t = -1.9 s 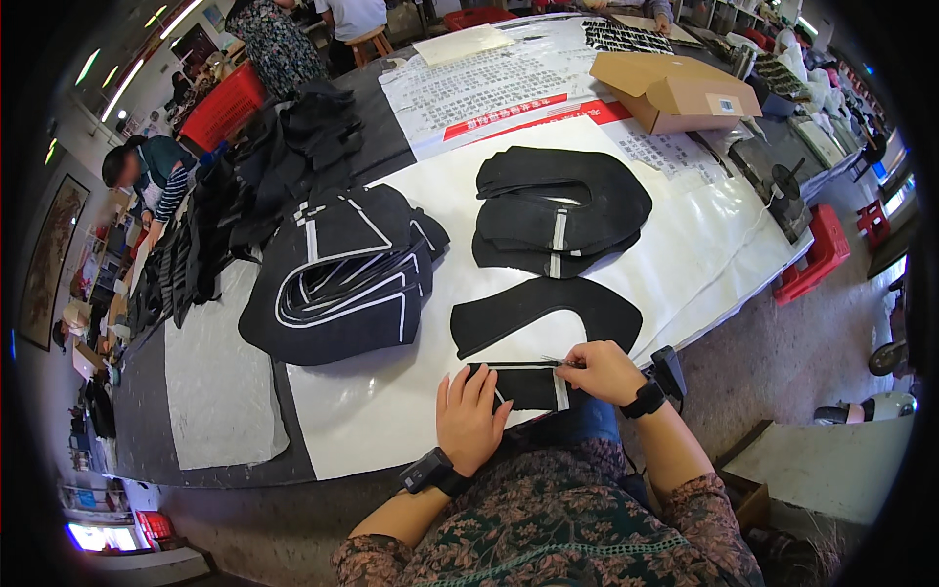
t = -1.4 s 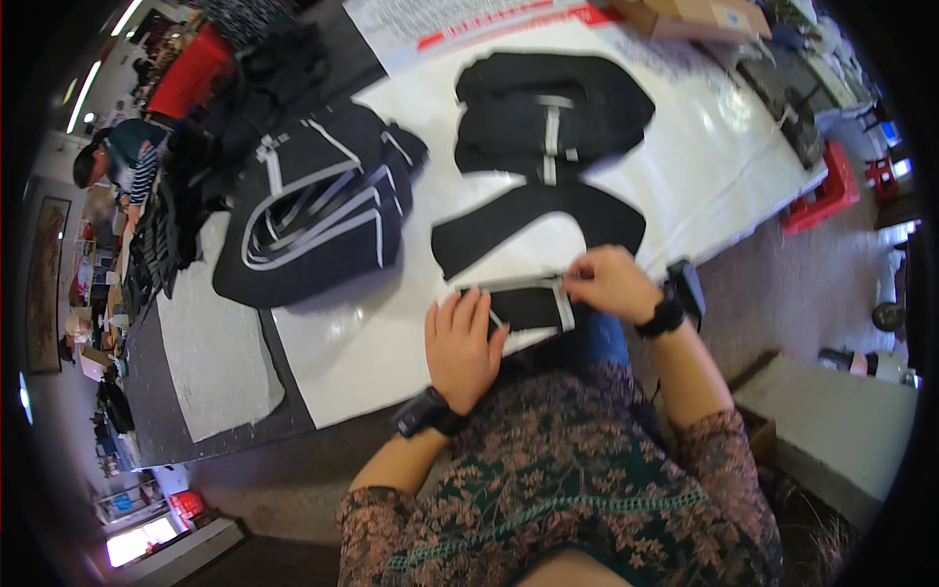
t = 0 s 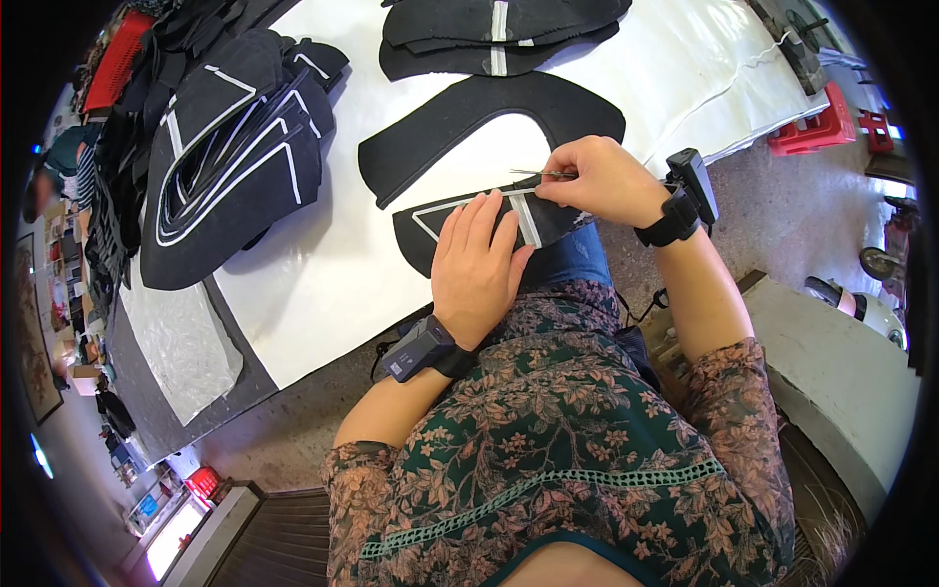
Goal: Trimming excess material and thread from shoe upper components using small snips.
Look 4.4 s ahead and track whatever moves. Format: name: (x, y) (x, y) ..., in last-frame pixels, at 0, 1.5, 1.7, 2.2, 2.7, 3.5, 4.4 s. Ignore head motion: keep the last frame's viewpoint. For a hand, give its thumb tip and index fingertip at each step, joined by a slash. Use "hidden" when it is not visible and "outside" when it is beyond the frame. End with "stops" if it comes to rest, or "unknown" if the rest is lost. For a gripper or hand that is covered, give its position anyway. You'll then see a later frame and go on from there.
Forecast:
black U-shaped shoe upper with white tape: (575, 117) (570, 113) (565, 177) (574, 191) (568, 220) (567, 228) (562, 240)
small metal thread snips: (546, 175) (548, 154) (553, 147) (549, 152) (541, 175) (543, 167) (547, 178)
left hand: (522, 248)/(514, 211) (530, 223)/(548, 200) (537, 216)/(554, 197) (536, 221)/(554, 202) (518, 237)/(539, 222) (517, 242)/(537, 228) (513, 252)/(535, 232)
right hand: (542, 188)/(552, 187) (556, 168)/(564, 160) (562, 164)/(568, 155) (558, 169)/(564, 160) (550, 189)/(557, 177) (548, 186)/(556, 175) (557, 193)/(563, 184)

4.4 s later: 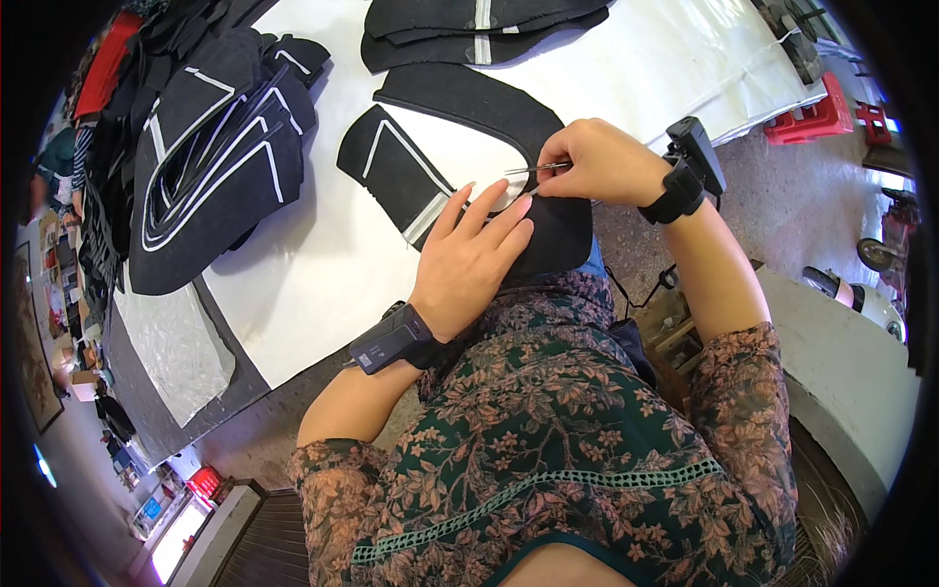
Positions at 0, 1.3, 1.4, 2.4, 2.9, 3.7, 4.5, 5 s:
black U-shaped shoe upper with white tape: (553, 232) (545, 249) (545, 250) (528, 248) (518, 255) (506, 262) (505, 262) (487, 265)
small metal thread snips: (537, 169) (525, 164) (526, 165) (509, 174) (504, 183) (503, 198) (506, 165) (503, 144)
left hand: (503, 245)/(525, 223) (511, 248)/(528, 225) (513, 247)/(530, 224) (502, 258)/(518, 233) (495, 267)/(510, 244) (493, 269)/(506, 252) (498, 263)/(509, 247) (480, 281)/(496, 237)
right hand: (548, 183)/(554, 174) (542, 182)/(547, 168) (543, 181)/(546, 168) (524, 192)/(530, 182) (518, 199)/(524, 184) (518, 209)/(529, 195) (520, 184)/(528, 168) (507, 168)/(522, 155)

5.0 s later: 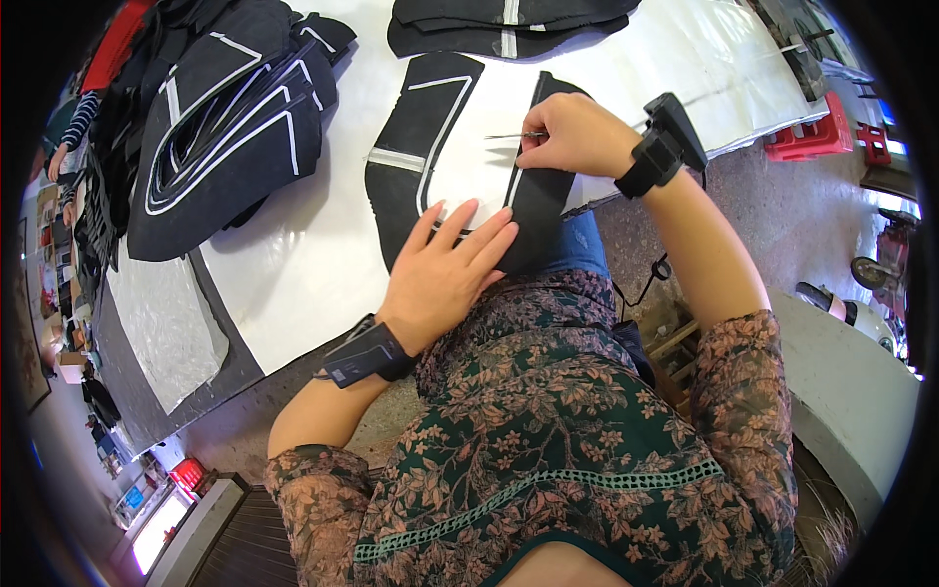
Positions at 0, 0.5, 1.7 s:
black U-shaped shoe upper with white tape: (496, 255) (375, 255) (375, 248)
small metal thread snips: (518, 136) (487, 183) (508, 148)
left hand: (488, 271)/(507, 226) (480, 282)/(482, 232) (498, 246)/(498, 218)
right hand: (521, 160)/(535, 149) (492, 200)/(500, 196) (512, 163)/(525, 157)

